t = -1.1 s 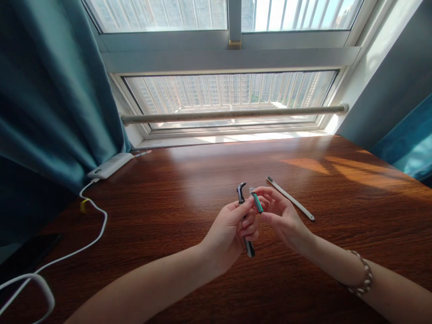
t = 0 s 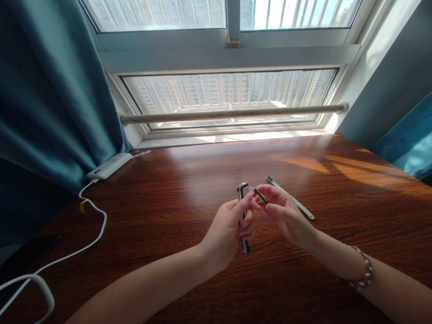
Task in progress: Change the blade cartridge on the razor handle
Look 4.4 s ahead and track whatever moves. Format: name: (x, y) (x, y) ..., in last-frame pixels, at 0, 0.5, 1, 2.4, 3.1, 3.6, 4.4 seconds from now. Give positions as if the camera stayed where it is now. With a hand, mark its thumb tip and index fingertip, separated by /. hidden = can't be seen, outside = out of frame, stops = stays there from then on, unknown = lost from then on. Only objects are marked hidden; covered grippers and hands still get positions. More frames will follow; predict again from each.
black and silver razor handle: (242, 218) (252, 226) (254, 223) (256, 227) (236, 196) (237, 200) (249, 214)
black and green blade cartridge: (261, 196) (265, 190) (268, 191) (268, 193) (262, 190) (258, 194) (267, 184)
left hand: (249, 195)/(257, 212) (251, 199)/(273, 223) (256, 205)/(271, 228) (262, 211)/(275, 231) (259, 198)/(251, 189) (257, 199)/(254, 195) (252, 194)/(266, 212)
right hand: (265, 205)/(259, 191) (275, 194)/(257, 192) (280, 197)/(258, 189) (280, 199)/(256, 194) (270, 190)/(255, 195) (268, 193)/(253, 198) (278, 189)/(265, 181)

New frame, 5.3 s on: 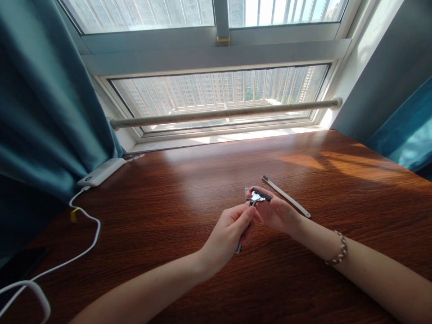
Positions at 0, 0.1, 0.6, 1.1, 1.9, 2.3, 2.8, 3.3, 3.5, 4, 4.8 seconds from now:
black and silver razor handle: (247, 222) (247, 222) (248, 222) (248, 221) (247, 221) (246, 221) (244, 220) (242, 217) (242, 216) (243, 211) (230, 206)
black and green blade cartridge: (261, 194) (261, 194) (262, 196) (263, 198) (262, 199) (262, 200) (260, 196) (256, 192) (256, 190) (257, 190) (237, 177)
left hand: (255, 209)/(261, 225) (257, 210)/(260, 226) (257, 211)/(258, 227) (257, 210)/(261, 228) (257, 210)/(260, 227) (258, 211)/(259, 227) (255, 207)/(258, 223) (256, 207)/(255, 214) (255, 204)/(254, 212) (253, 201)/(253, 213) (236, 187)/(240, 194)
right hand: (271, 201)/(252, 191) (271, 203)/(251, 191) (270, 203)/(252, 192) (271, 208)/(253, 194) (267, 211)/(251, 194) (265, 211)/(250, 195) (266, 206)/(254, 190) (262, 200)/(253, 188) (261, 198)/(251, 185) (259, 201)/(251, 188) (260, 188)/(253, 173)

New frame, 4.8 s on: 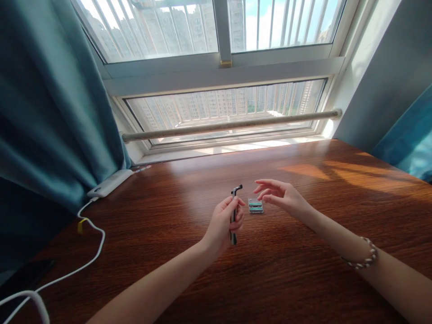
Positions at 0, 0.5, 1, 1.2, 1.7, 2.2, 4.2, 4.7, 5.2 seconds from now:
black and silver razor handle: (233, 218) (237, 223) (240, 216) (243, 216) (246, 213) (244, 212) (256, 217) stops
black and green blade cartridge: (240, 187) (245, 194) (253, 200) (257, 202) (261, 198) (259, 199) (261, 197) (262, 196) (267, 191)
left hand: (239, 198)/(243, 205) (242, 205)/(248, 212) (248, 212)/(251, 219) (251, 215)/(254, 217) (252, 218)/(255, 207) (250, 215)/(256, 208) unknown
right hand: (263, 199)/(256, 184) (255, 205)/(255, 197) (253, 213)/(250, 194) (258, 213)/(251, 195) (264, 207)/(258, 192) (260, 209)/(255, 195) (262, 206)/(257, 192) (263, 205)/(259, 190) (269, 198)/(262, 186)

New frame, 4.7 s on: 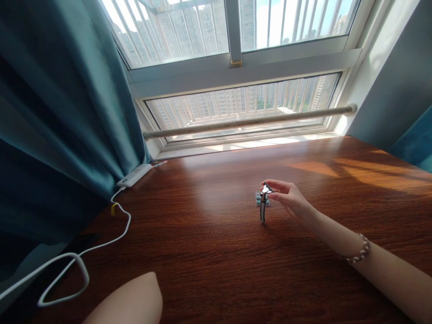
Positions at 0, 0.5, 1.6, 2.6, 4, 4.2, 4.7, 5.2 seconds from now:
black and silver razor handle: (263, 205) (264, 203) (263, 195) (267, 208) (265, 199) (263, 199) (241, 192) (238, 206)
black and green blade cartridge: (268, 188) (273, 183) (277, 183) (288, 193) (279, 182) (277, 181) (246, 171) (241, 183)
right hand: (268, 196)/(265, 183) (274, 190)/(268, 179) (283, 190)/(273, 180) (296, 209)/(277, 187) (284, 189)/(273, 179) (281, 189)/(271, 178) (284, 178)/(281, 179) (292, 198)/(293, 200)

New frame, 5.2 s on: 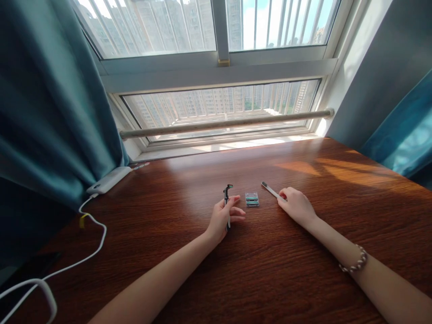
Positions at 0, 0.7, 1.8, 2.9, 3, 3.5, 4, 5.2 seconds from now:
black and silver razor handle: (227, 209) (232, 215) (236, 219) stops
black and green blade cartridge: (230, 185) (239, 190) stops
white toothbrush: (282, 200) (281, 210) (337, 182) (345, 188) (341, 185) (317, 193) (318, 194) (327, 194)
clear case of spare cartridges: (252, 200) (255, 199) (316, 180) (325, 184) stops
left hand: (236, 198)/(240, 198) (241, 202)/(250, 206) (245, 206)/(253, 214) (242, 204)/(252, 212) stops
right hand: (280, 198)/(281, 199) (272, 201)/(267, 195) (314, 184)/(328, 182) (324, 187)/(336, 185) (322, 186)/(333, 182) (313, 189)/(310, 187) (310, 189)/(309, 188) (323, 192)/(328, 192)

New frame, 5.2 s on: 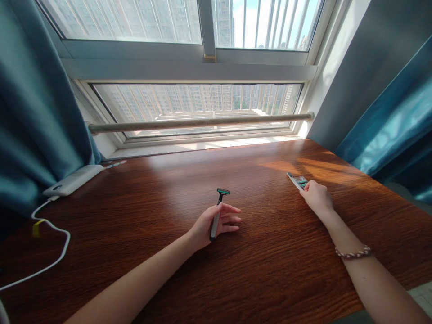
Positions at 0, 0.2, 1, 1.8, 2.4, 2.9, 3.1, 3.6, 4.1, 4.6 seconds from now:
black and silver razor handle: (216, 218) (216, 218) (217, 214) (224, 211) (225, 210) (225, 208) (225, 209) (283, 184) (293, 186) (293, 186)
black and green blade cartridge: (223, 192) (223, 192) (208, 189) (214, 186) (217, 185) (218, 185) (218, 186) (273, 165) (285, 172) (285, 172)
white toothbrush: (304, 193) (305, 193) (294, 192) stops
left hand: (223, 204)/(234, 211) (223, 205)/(234, 211) (216, 199)/(230, 200) (224, 208)/(227, 209) (225, 207)/(228, 209) (223, 207)/(224, 210) (224, 207)/(226, 209) (227, 209)/(233, 210) stops
right hand: (301, 191)/(306, 191) (302, 191)/(306, 191) (224, 224)/(229, 224) (228, 225)/(232, 229) (228, 225)/(232, 228) (230, 222)/(232, 224) (230, 221)/(231, 223) (285, 189)/(288, 192) (296, 193)/(299, 195) (297, 193)/(300, 195)

